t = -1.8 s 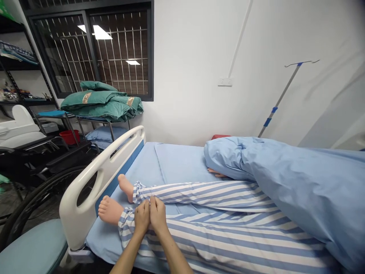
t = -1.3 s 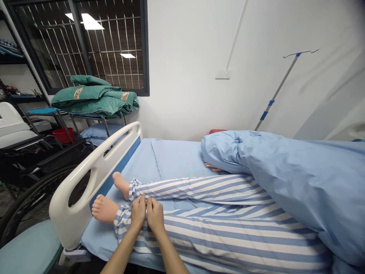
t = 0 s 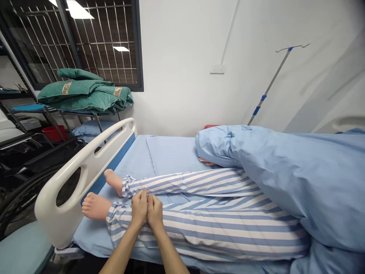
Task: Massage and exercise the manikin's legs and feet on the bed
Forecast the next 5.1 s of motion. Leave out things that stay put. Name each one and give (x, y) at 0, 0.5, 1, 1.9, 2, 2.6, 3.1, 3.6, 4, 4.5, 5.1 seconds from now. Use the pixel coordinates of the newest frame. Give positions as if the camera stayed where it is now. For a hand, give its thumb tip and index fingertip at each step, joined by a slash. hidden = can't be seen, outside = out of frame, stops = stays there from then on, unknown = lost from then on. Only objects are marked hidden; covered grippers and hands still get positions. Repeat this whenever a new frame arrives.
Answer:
left hand: (145, 191)/(145, 201) (148, 196)/(149, 205) (155, 193)/(153, 202) (159, 195)/(159, 204) (160, 192)/(158, 202) (165, 195)/(165, 206) (171, 193)/(170, 203) (175, 196)/(174, 206) (176, 197)/(174, 208) (185, 199)/(184, 210) (189, 199)/(187, 209)
right hand: (150, 195)/(146, 205) (150, 195)/(148, 204) (159, 195)/(155, 205) (162, 196)/(159, 205) (163, 195)/(161, 205) (168, 194)/(166, 204) (175, 196)/(171, 205) (179, 193)/(177, 203) (182, 199)/(180, 209) (190, 196)/(187, 206) (194, 199)/(190, 208)

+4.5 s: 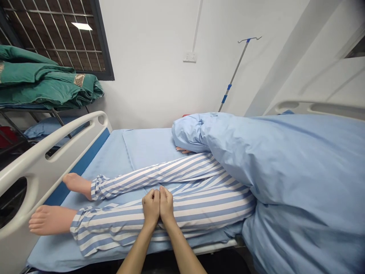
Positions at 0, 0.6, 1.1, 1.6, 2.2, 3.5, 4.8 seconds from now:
left hand: (158, 189)/(157, 200) (161, 188)/(159, 199) (168, 187)/(169, 197) (173, 186)/(172, 196) (176, 187)/(176, 198) (192, 184)/(192, 195) (201, 183)/(201, 194)
right hand: (162, 186)/(159, 195) (166, 188)/(163, 197) (175, 180)/(173, 191) (179, 184)/(177, 194) (182, 185)/(181, 196) (197, 184)/(195, 193) (205, 181)/(204, 190)

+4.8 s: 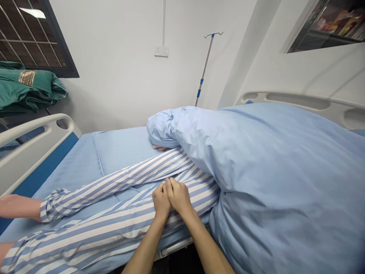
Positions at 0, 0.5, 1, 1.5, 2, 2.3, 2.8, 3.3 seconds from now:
left hand: (165, 182)/(166, 194) (174, 176)/(175, 187) (177, 178)/(178, 189) (183, 175)/(185, 185) (192, 173)/(194, 183) (193, 175)/(198, 182) (180, 183)/(181, 193) (70, 217)/(70, 225)
right hand: (168, 180)/(168, 189) (179, 177)/(178, 187) (181, 177)/(182, 186) (188, 172)/(188, 182) (196, 171)/(195, 179) (196, 167)/(198, 177) (198, 171)/(196, 178) (194, 173)/(194, 179)

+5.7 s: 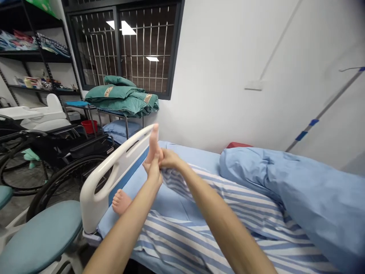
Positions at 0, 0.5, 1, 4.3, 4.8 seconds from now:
manikin leg in striped pajamas: (220, 189) (253, 168) (223, 187) hidden (213, 176)
left hand: (159, 151)/(154, 151) (248, 84)/(216, 87) (165, 147)/(166, 147) unknown
right hand: (156, 167)/(156, 160) (233, 105)/(232, 106) (165, 161)/(165, 150) unknown

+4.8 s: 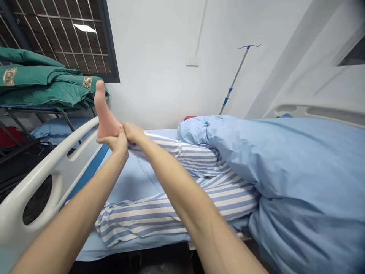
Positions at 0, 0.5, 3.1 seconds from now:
manikin leg in striped pajamas: (165, 150) (163, 166) (166, 171)
left hand: (123, 121)/(108, 127) (115, 165)/(105, 174) (126, 178)/(126, 181)
right hand: (120, 126)/(123, 127) (113, 166)/(116, 163) (143, 200)/(143, 196)

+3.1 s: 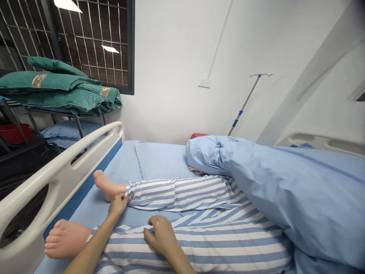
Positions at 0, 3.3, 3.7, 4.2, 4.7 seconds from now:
manikin leg in striped pajamas: (188, 247) (279, 227) (216, 242) (177, 232) (197, 236)
left hand: (129, 194)/(128, 198) (251, 59)/(174, 6) (97, 194)/(86, 186) (64, 215)/(67, 227) (92, 192)/(84, 185)

